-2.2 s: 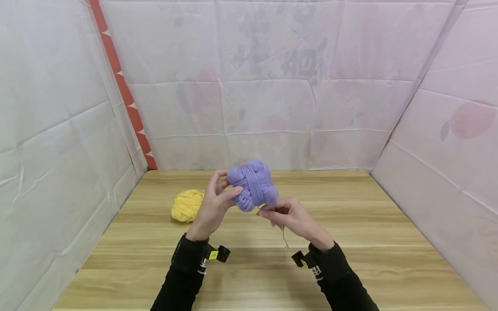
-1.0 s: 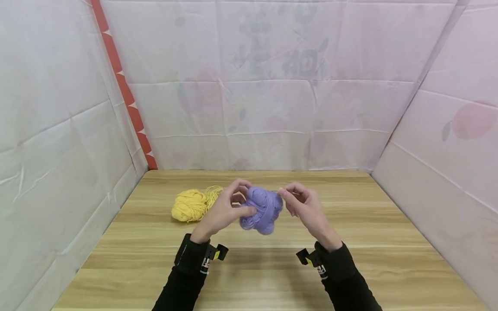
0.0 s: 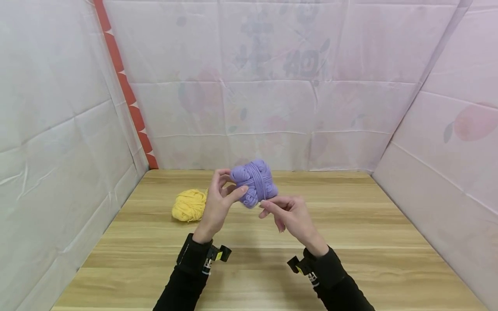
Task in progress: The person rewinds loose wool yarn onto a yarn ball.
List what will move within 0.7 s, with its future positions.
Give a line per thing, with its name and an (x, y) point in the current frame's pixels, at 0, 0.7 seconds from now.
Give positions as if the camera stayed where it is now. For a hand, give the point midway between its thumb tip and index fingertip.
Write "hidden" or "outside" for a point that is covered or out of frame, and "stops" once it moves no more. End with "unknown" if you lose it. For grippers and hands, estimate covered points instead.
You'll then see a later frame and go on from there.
purple yarn ball: (254, 182) (266, 189)
right hand: (270, 209) (279, 185)

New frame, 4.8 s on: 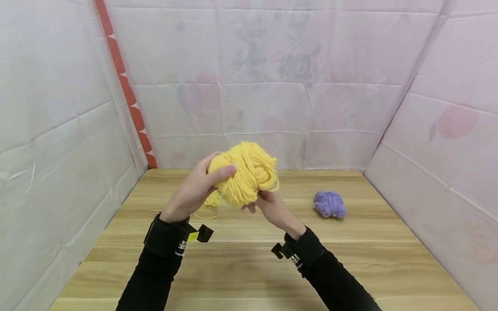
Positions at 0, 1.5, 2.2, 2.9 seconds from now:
yellow yarn ball: (243, 173) (233, 168) (244, 183) hidden
left hand: (243, 165) (234, 165) (247, 186) unknown
right hand: (255, 195) (258, 204) (264, 202) unknown

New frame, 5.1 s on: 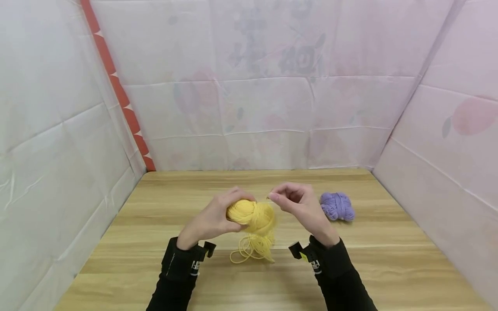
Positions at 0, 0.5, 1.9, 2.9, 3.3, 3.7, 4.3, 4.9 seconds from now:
yellow yarn ball: (252, 215) (253, 216) (235, 190) (257, 221) (252, 213) (238, 188) (238, 187) (253, 215)
left hand: (259, 217) (253, 212) (242, 191) (261, 220) (251, 208) (236, 183) (243, 186) (261, 216)
right hand: (279, 200) (268, 202) (277, 207) (273, 201) (265, 207) (261, 207) (265, 209) (275, 204)

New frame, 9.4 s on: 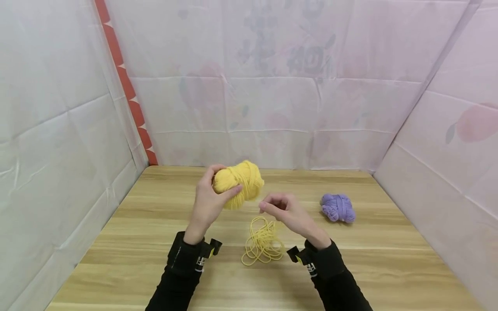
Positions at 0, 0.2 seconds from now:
yellow yarn ball: (238, 183) (245, 191)
left hand: (243, 180) (252, 189)

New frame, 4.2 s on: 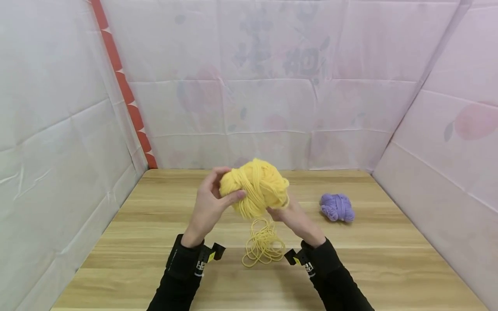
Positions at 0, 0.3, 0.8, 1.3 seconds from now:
yellow yarn ball: (254, 187) (242, 180) (238, 183) (262, 213)
left hand: (248, 184) (238, 177) (242, 182) (269, 213)
right hand: (272, 204) (266, 209) (282, 209) (301, 191)

